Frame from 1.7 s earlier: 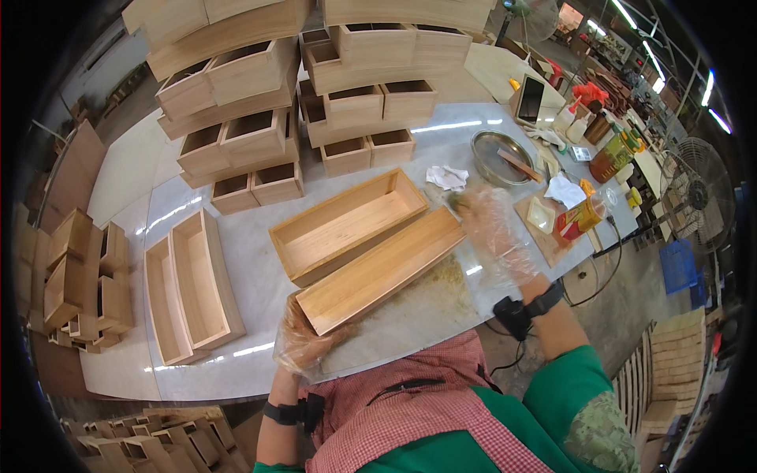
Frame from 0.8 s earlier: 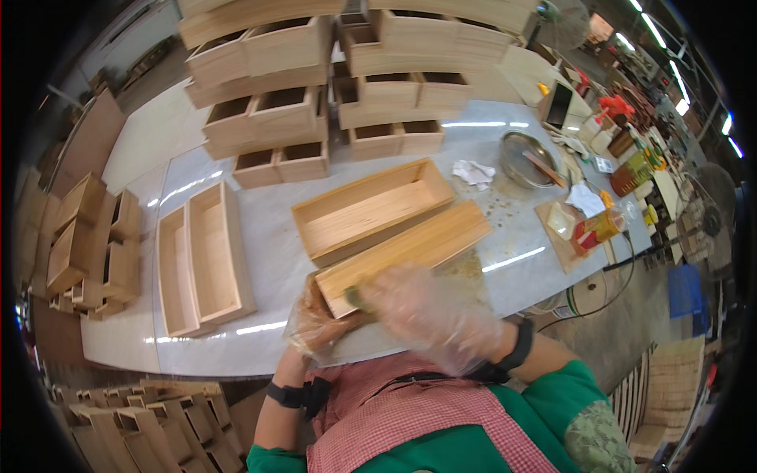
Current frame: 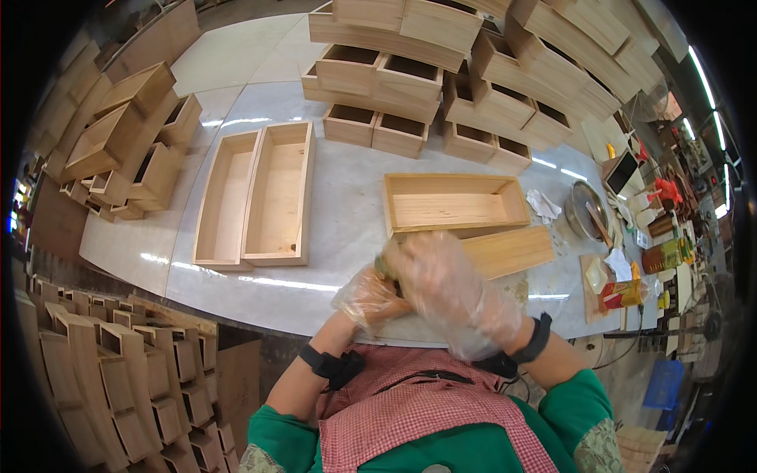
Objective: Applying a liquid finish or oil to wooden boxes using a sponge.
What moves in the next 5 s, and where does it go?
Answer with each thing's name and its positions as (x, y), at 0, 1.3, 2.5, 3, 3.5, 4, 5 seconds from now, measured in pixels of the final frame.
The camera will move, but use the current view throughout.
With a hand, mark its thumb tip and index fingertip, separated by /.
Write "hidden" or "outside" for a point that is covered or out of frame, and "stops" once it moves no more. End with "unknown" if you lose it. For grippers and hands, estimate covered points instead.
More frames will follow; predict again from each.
long wooden box: (479, 258) (494, 254) (552, 230) (548, 229) (547, 225) (540, 226) (547, 227)
small green sponge: (384, 265) (611, 238) (588, 187) (591, 191) (599, 196) (577, 178) (608, 179)
left hand: (425, 304)/(410, 254) (467, 296)/(455, 206) (552, 275)/(542, 199) (548, 271)/(536, 202) (548, 271)/(533, 201) (547, 267)/(529, 202) (546, 274)/(529, 202)
right hand: (408, 276)/(386, 253) (611, 240)/(612, 225) (592, 213)/(590, 197) (598, 230)/(588, 195) (605, 218)/(603, 204) (590, 189)/(582, 175) (617, 196)/(610, 194)

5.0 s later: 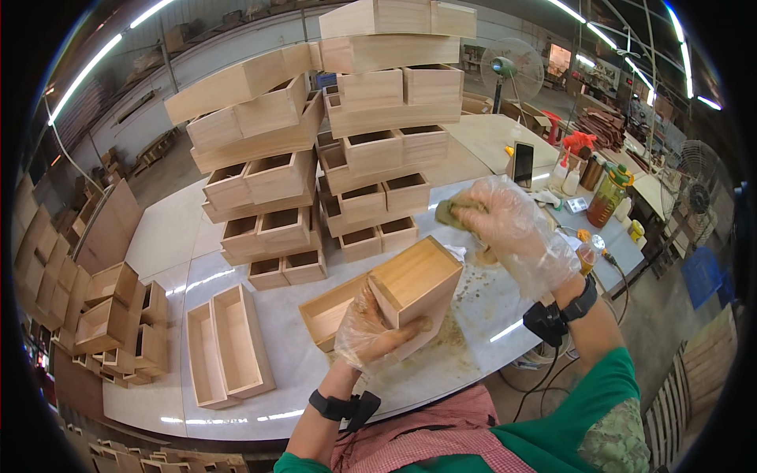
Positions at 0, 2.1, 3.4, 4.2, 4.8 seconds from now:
long wooden box: (418, 287) (414, 335) stops
small green sponge: (452, 213) hidden (375, 354) (460, 270) (457, 291)
left hand: (430, 326)/(399, 276) (415, 364)/(394, 325) (384, 386)/(360, 350) stops
right hand: (466, 221)/(463, 222) (499, 240)/(499, 233) (402, 362)/(381, 342) (458, 286)/(457, 281) (466, 309)/(461, 289)

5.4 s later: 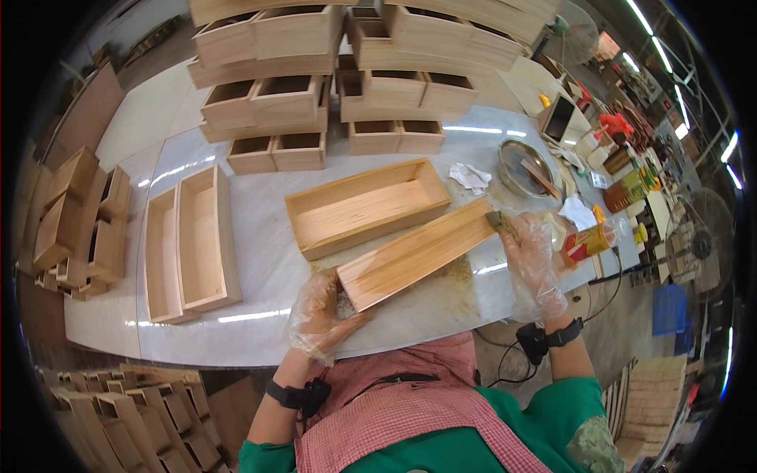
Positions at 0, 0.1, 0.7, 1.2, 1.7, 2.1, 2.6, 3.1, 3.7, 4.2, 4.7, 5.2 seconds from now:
long wooden box: (419, 254) (420, 254) (424, 253) (423, 253) (420, 255) (419, 251) (430, 216) (471, 189) (459, 176) (455, 174) (453, 186) (458, 188)
small green sponge: (496, 220) (458, 232) (334, 301) (337, 301) (416, 273) (515, 211) (475, 200) (512, 140) (463, 181) (444, 208) (487, 125) (515, 150)
left hand: (371, 312)/(351, 269) (373, 310)/(352, 269) (370, 312)/(352, 276) (370, 312)/(349, 273) (375, 312)/(352, 271) (372, 310)/(349, 270) (428, 269)/(387, 169) (477, 229)/(451, 172) (470, 226)/(441, 170) (464, 230)/(450, 183) (462, 224)/(426, 166) (465, 233)/(431, 169)
right hand: (498, 236)/(499, 217) (469, 250)/(464, 230) (358, 323)/(338, 299) (369, 314)/(348, 291) (439, 284)/(434, 259) (519, 222)/(520, 208) (511, 214)/(507, 168) (528, 181)/(527, 156) (493, 215)/(497, 186) (482, 232)/(475, 190) (503, 131)/(503, 128) (531, 159)/(530, 155)

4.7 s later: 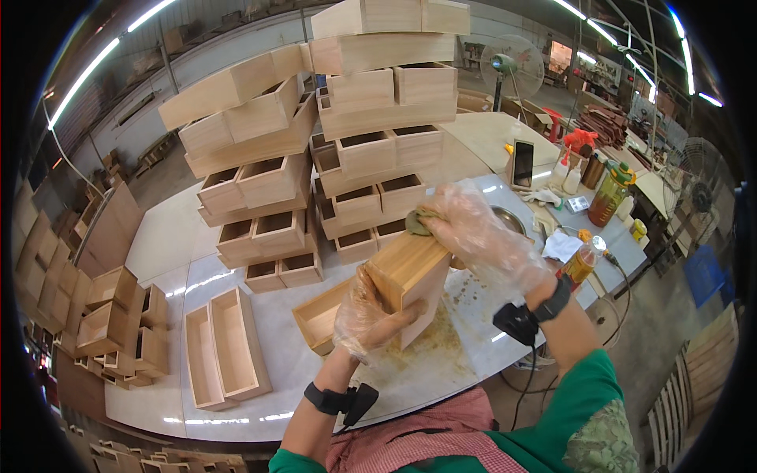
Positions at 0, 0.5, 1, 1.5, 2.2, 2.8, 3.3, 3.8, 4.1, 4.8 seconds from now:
long wooden box: (409, 277) (412, 278) (410, 283) (390, 336) (392, 375) (393, 356) (407, 350) (404, 350) (408, 350) (399, 348)
small green sponge: (419, 222) (439, 237) (463, 268) (449, 329) (444, 320) (390, 329) (342, 350) (324, 386) (329, 354) (344, 401)
left hand: (421, 305)/(388, 266) (424, 312)/(390, 268) (425, 313)/(390, 271) (364, 352)/(341, 331) (304, 368)/(332, 363) (312, 357)/(339, 354) (322, 354)/(353, 353) (324, 354)/(354, 356) (325, 354)/(352, 354) (315, 352)/(346, 350)
right hand: (432, 223)/(433, 219) (453, 239)/(454, 236) (480, 279)/(478, 267) (457, 334)/(454, 320) (451, 326)/(448, 311) (404, 343)/(396, 323) (367, 367)/(349, 353) (341, 398)/(332, 385) (351, 371)/(341, 356) (372, 410)/(353, 392)

